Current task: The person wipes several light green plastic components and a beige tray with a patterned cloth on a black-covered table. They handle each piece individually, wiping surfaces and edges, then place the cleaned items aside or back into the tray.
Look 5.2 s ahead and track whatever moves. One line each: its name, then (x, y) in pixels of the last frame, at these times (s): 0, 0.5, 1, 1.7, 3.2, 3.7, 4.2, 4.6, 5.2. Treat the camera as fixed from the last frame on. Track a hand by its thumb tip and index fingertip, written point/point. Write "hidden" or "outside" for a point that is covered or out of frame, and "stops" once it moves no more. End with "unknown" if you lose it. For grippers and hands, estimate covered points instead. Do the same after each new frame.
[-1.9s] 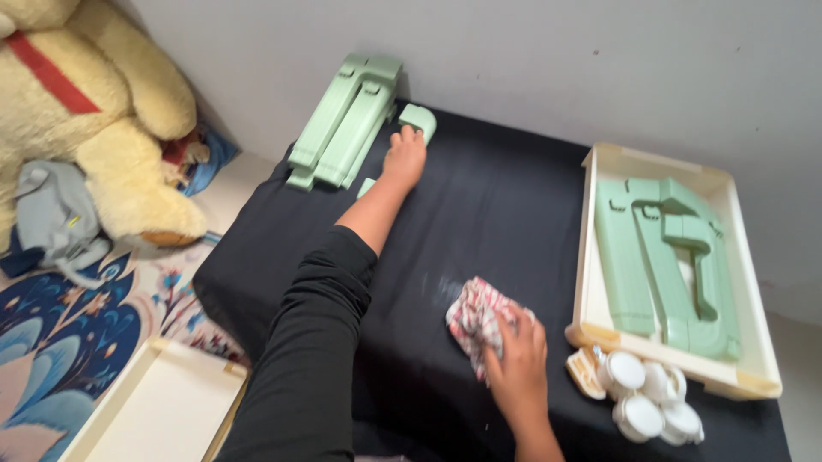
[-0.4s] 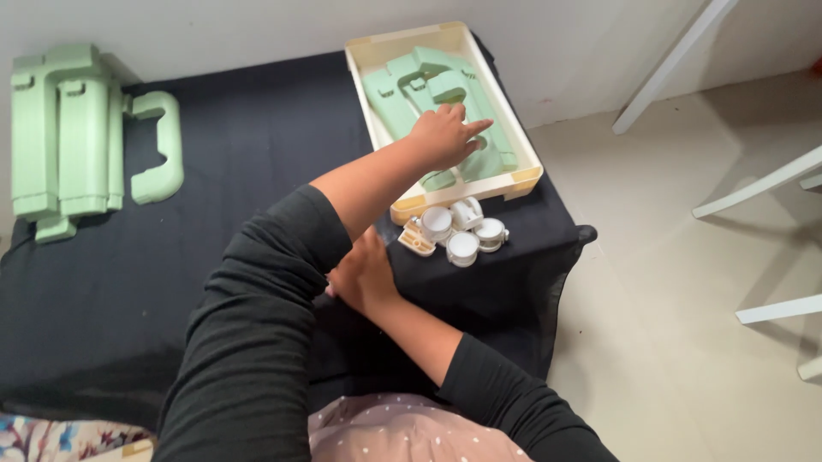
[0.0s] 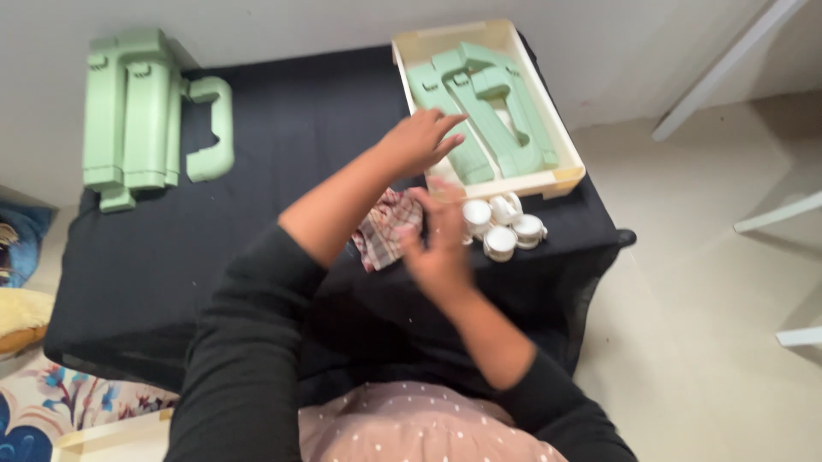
red and white checked cloth: (389, 228) (389, 228) (389, 228) (361, 210) (330, 276) (330, 243) (391, 245) (381, 224) (347, 283)
green C-shaped plastic handle: (524, 118) (507, 110) (511, 90) (281, 196) (272, 203) (332, 256) (356, 295) (358, 316) (325, 303)
left hand: (459, 140)/(465, 116) (415, 158)/(414, 137) (403, 148)/(400, 128) (278, 206)/(285, 178) (265, 212)/(278, 181) (325, 262)/(346, 246) (348, 299)/(371, 265) (351, 318)/(378, 291) (325, 298)/(347, 273)
right hand: (402, 231)/(417, 196) (498, 149)/(511, 149) (524, 127)/(528, 124) (334, 252)/(335, 201) (312, 314)/(304, 303) (304, 274)/(297, 255) (390, 276)/(383, 252) (350, 267)/(360, 248) (334, 325)/(340, 301)

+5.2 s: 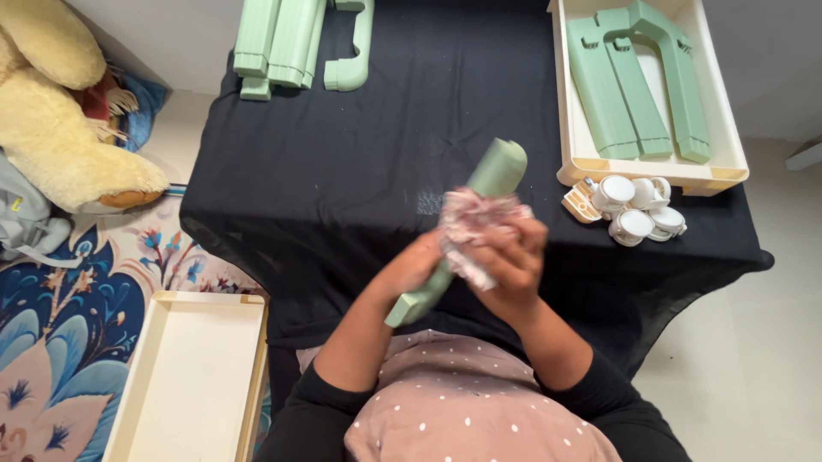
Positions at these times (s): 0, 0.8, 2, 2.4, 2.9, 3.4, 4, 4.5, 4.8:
red and white checked cloth: (478, 231) (492, 208) (442, 272) (433, 271) (498, 162) (509, 156) (514, 141) (519, 141) (529, 146)
green C-shaped plastic handle: (456, 244) (457, 252) (379, 205) (370, 207) (358, 228) (370, 82) (373, 21) (362, 41) (362, 41)
left hand: (457, 239)/(478, 222) (444, 226)/(471, 210) (348, 186)/(371, 183) (334, 187)/(360, 182) (336, 212)/(345, 186) (379, 94)/(356, 50) (375, 27)/(366, 2) (420, 31)/outside (501, 111)/(506, 90)
right hand: (463, 266)/(480, 244) (475, 233)/(476, 201) (442, 310)/(427, 285) (452, 304)/(438, 276) (494, 193)/(499, 167) (499, 195)/(508, 164) (501, 195)/(511, 160) (501, 190)/(518, 155) (507, 182)/(530, 151)

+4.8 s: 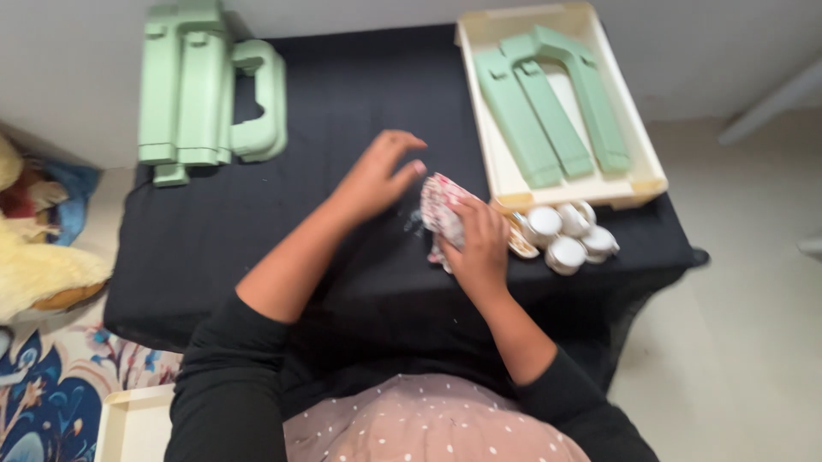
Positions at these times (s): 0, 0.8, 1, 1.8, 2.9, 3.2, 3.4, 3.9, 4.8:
red and white checked cloth: (444, 213) (458, 232) (458, 232) (458, 232) (320, 292) (303, 236) (313, 288) (325, 269) (329, 271)
green L-shaped plastic leg: (593, 100) (583, 106) (578, 102) (351, 156) (320, 188) (329, 178) (319, 189) (329, 183) (317, 186)
left hand: (419, 169)/(420, 147) (434, 211)/(433, 195) (430, 204)/(431, 192) (350, 190)/(364, 148) (301, 202)/(338, 190) (310, 205)/(348, 193) (297, 202)/(331, 186) (306, 195)/(343, 186) (299, 199)/(337, 190)
right hand: (439, 237)/(455, 206) (572, 147)/(596, 138) (571, 147)/(586, 119) (387, 252)/(385, 205) (323, 318)/(303, 310) (318, 261)/(295, 234) (324, 302)/(299, 286) (343, 289)/(317, 264) (349, 293)/(322, 267)

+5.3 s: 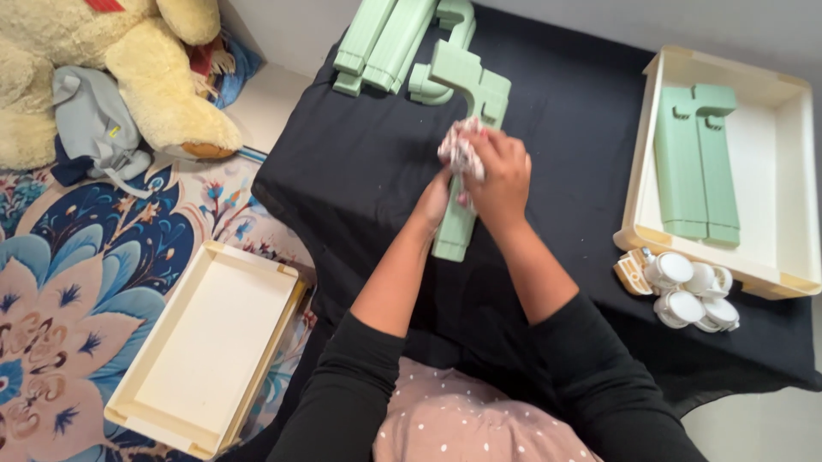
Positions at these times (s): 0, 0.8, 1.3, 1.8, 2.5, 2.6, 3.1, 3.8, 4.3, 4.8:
red and white checked cloth: (464, 150) (470, 151) (457, 211) (474, 193) (453, 245) (455, 265) (589, 196) (657, 250) (514, 286) (539, 294)
green L-shaped plastic leg: (473, 148) (476, 155) (476, 162) (480, 205) (494, 165) (499, 166) (530, 264) (521, 263) (528, 232) (510, 254)
left hand: (453, 161)/(478, 164) (460, 162)/(486, 166) (453, 162)/(485, 173) (477, 169)/(497, 174) (470, 162)/(502, 173) (477, 158)/(512, 173) (512, 253)/(531, 293) (495, 261)/(523, 298) (509, 243)/(541, 255) (505, 228)/(527, 230)
right hand: (462, 171)/(462, 140) (470, 176)/(471, 143) (463, 233)/(462, 202) (473, 215)/(472, 185) (447, 265)/(446, 237) (447, 288)/(439, 262) (571, 213)/(589, 193) (652, 247)/(661, 235) (498, 297)/(510, 287) (528, 307)/(543, 287)

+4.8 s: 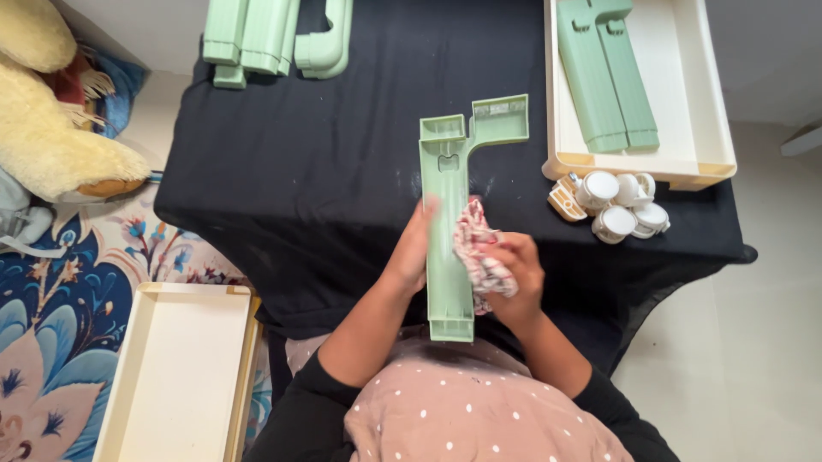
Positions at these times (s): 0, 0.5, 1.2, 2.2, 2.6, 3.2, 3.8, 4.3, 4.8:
red and white checked cloth: (482, 254) (482, 203) (474, 207) (530, 179) (505, 203) (459, 172) (476, 169) (470, 169) (467, 175)
green L-shaped plastic leg: (446, 221) (476, 190) (470, 197) (461, 240) (441, 239) (287, 172) (382, 169) (327, 45) outside
left hand: (432, 197)/(457, 192) (451, 211)/(473, 180) (444, 230)/(464, 188) (425, 251)/(469, 213) (404, 240)/(450, 208) (308, 199)/(288, 171) (385, 210)/(356, 156) (325, 150)/(300, 103) (302, 35)/outside
right hand: (474, 269)/(482, 246) (478, 220)/(493, 178) (466, 216)/(478, 178) (511, 205)/(530, 185) (504, 212)/(516, 185) (467, 184)/(462, 157) (482, 183)/(482, 152) (474, 187)/(473, 152) (472, 193)/(473, 153)

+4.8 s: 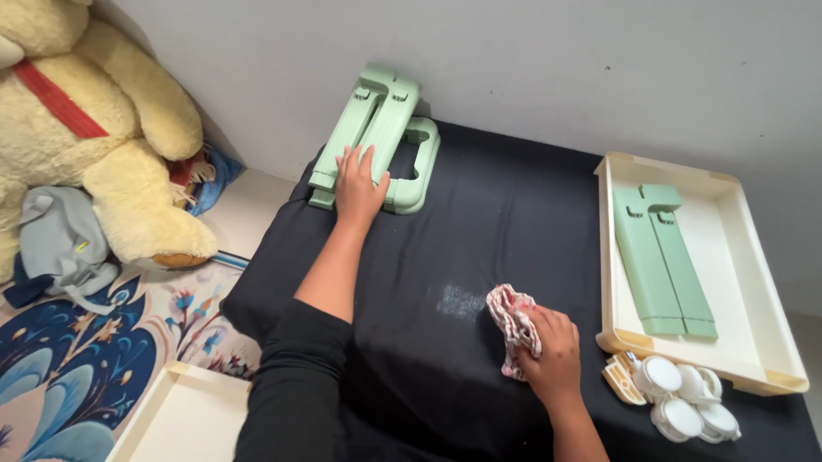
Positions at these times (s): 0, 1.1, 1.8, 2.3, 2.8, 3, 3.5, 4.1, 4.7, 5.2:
red and white checked cloth: (514, 326) (511, 316) (530, 320) (530, 320) (530, 320) (530, 320) (508, 289) (723, 406) outside (652, 341)
green L-shaped plastic leg: (645, 262) (645, 262) (645, 262) (645, 262) (645, 262) (645, 262) (645, 262) (624, 232) (637, 219) (493, 348)
black tablecloth: (469, 276) (469, 276) (464, 318) (470, 331) (454, 306) (459, 272) stops
left hand: (385, 174)/(370, 146) (405, 165)/(393, 139) (365, 457)/(369, 420) outside/(317, 460) (341, 456)/(341, 431) (450, 412)/(458, 383) (668, 295)/(668, 278) (661, 274)/(649, 222) (653, 243)/(619, 184) (502, 387)/(477, 316)
right hand: (516, 345)/(522, 307) (506, 335)/(531, 306) outside outside outside (551, 402)/(558, 348) (507, 312)/(516, 286) (703, 407)/(748, 394) (730, 444)/(785, 448) (594, 344)/(629, 327)

